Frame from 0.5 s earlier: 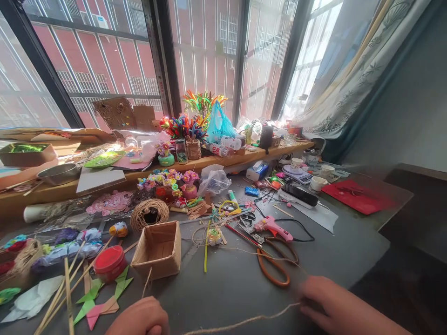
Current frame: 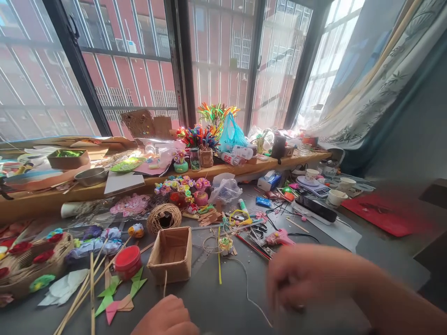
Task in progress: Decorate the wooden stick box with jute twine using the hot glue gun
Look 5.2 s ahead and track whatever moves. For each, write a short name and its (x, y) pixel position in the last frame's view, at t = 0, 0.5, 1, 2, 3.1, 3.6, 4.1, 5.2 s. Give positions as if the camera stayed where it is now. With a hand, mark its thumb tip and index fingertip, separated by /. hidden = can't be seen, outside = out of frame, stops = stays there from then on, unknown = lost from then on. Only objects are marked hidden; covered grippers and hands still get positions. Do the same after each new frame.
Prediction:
twine-wrapped wooden stick box: (171, 254) (171, 254) (171, 254) (179, 262) (184, 269) (184, 268) (180, 269) (179, 280)
loose strand of jute twine: (246, 322) (235, 299) (255, 286) (227, 300) (255, 282) stops
right hand: (277, 290)/(274, 312) (225, 192)/(225, 187) (191, 298)/(188, 272) (220, 250)/(217, 247) (190, 288)/(180, 291) (193, 295)/(179, 297) (200, 281)/(195, 279) (204, 285)/(197, 279)

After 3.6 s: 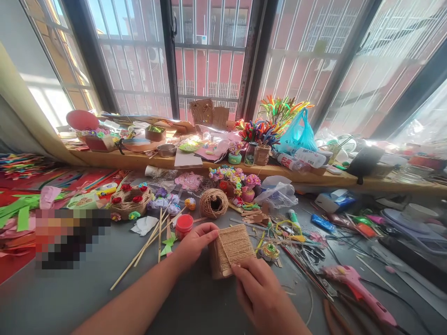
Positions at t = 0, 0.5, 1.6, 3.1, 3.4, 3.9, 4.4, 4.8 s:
twine-wrapped wooden stick box: (233, 250) (229, 249) (227, 259) (237, 248) stops
pink hot glue gun: (356, 288) (356, 288) (356, 288) (356, 288) (356, 288) (351, 274) (374, 276) (307, 263)
loose strand of jute twine: (309, 302) (309, 300) (309, 300) (305, 307) (305, 307) (274, 294) (273, 295) (270, 297)
left hand: (222, 232)/(219, 239) (225, 226)/(225, 234) (231, 232)/(229, 238) (214, 274)/(233, 267) (218, 277)/(234, 265) (216, 268)/(233, 260) (215, 264)/(231, 258) (211, 268)/(232, 263)
right hand: (241, 279)/(228, 273) (247, 269)/(242, 265) (250, 275)/(246, 267) (242, 277)/(232, 272) (240, 275)/(232, 274) (352, 272)/(345, 261) (380, 291)/(371, 278) (298, 269)/(286, 266)

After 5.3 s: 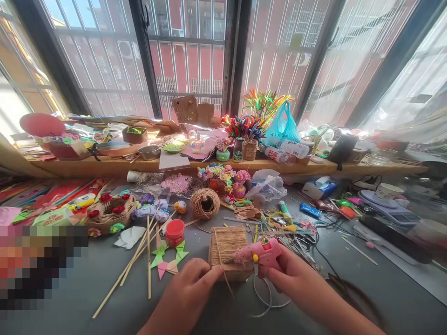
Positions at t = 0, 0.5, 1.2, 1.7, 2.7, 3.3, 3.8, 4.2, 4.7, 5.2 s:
pink hot glue gun: (264, 254) (263, 255) (259, 247) (267, 243) hidden (335, 257) stops
loose strand of jute twine: (261, 300) (261, 299) (261, 298) (263, 299) (260, 294) (285, 296) (286, 291) (287, 293) (289, 287) (289, 287)
left hand: (207, 277)/(225, 269) (206, 279)/(225, 269) (207, 278)/(225, 270) (206, 278)/(225, 268) (207, 275)/(224, 266) (213, 276)/(225, 266) (214, 272)/(218, 269) (214, 250)/(215, 248) (220, 226)/(218, 238) (218, 227)/(217, 237)
right hand: (256, 267)/(249, 254) (255, 264)/(249, 257) (251, 257)/(245, 246) (257, 255)/(260, 254) unknown

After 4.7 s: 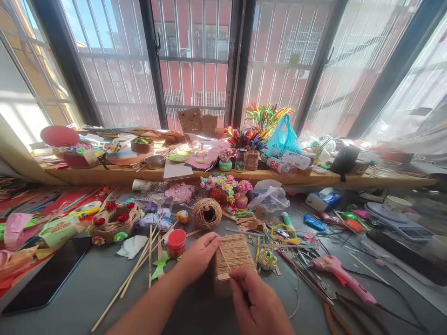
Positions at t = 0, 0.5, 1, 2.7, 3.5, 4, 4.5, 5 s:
twine-wrapped wooden stick box: (234, 261) (233, 262) (234, 263) (235, 265) (235, 265) (233, 267) (236, 274) (239, 278)
pink hot glue gun: (341, 275) (341, 275) (341, 275) (341, 275) (341, 275) (336, 267) (305, 259) (265, 247)
loose strand of jute twine: (293, 305) (292, 305) (292, 305) (268, 316) stops
left hand: (222, 238)/(220, 250) (220, 238)/(219, 248) (221, 239)/(220, 250) (208, 226)/(217, 233) (201, 258)/(204, 258) (227, 285)/(209, 237) (227, 301)/(214, 242) (227, 319)/(219, 248)
right hand: (233, 280)/(227, 284) (234, 285)/(223, 270) (236, 292)/(224, 274) unknown

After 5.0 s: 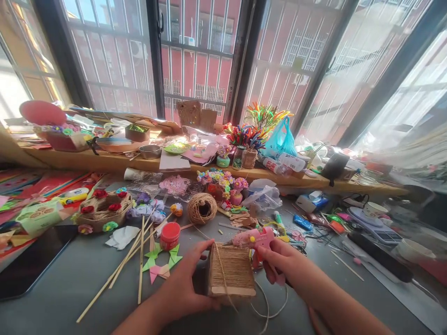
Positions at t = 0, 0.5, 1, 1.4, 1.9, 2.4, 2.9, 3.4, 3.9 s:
pink hot glue gun: (260, 243) (251, 242) (253, 243) (252, 247) (253, 251) (255, 255) (273, 268) (282, 273) (282, 271)
left hand: (219, 310)/(213, 242) (218, 320)/(212, 244) (217, 322)/(212, 244) (218, 321)/(213, 245) (219, 320)/(213, 244) (219, 318)/(214, 244) (219, 302)/(210, 240) (218, 305)/(219, 252) (214, 299)/(214, 251)
right hand: (253, 246)/(256, 259) (247, 242)/(253, 261) (248, 243)/(258, 261) (249, 248)/(261, 264) (251, 253)/(262, 267) (255, 256)/(264, 271) (267, 272)/(258, 280) (270, 276)/(261, 282) (271, 274)/(263, 283)

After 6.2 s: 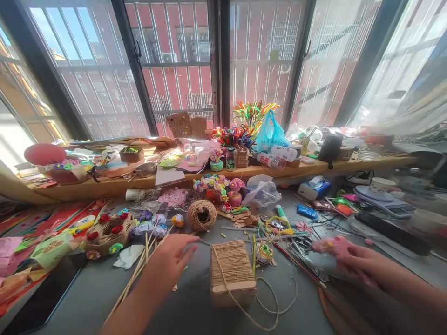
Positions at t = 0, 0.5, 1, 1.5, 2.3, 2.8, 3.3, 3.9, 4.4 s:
twine-wrapped wooden stick box: (232, 273) (232, 273) (233, 271) (234, 264) (235, 261) (234, 263) (232, 264) (233, 266) (233, 261)
pink hot glue gun: (339, 250) (335, 252) (331, 254) (316, 251) stops
loose strand of jute twine: (267, 309) (267, 309) (267, 309) (239, 290) (237, 295) (269, 289) (258, 294) (260, 290) (254, 281)
left hand: (196, 245)/(198, 244) (214, 300)/(210, 249) (226, 308)/(214, 241) (231, 298)/(217, 247) (230, 293)/(230, 272) (229, 292)/(230, 269) (226, 291)/(231, 280) (225, 288)/(228, 284) (223, 283)/(225, 283)

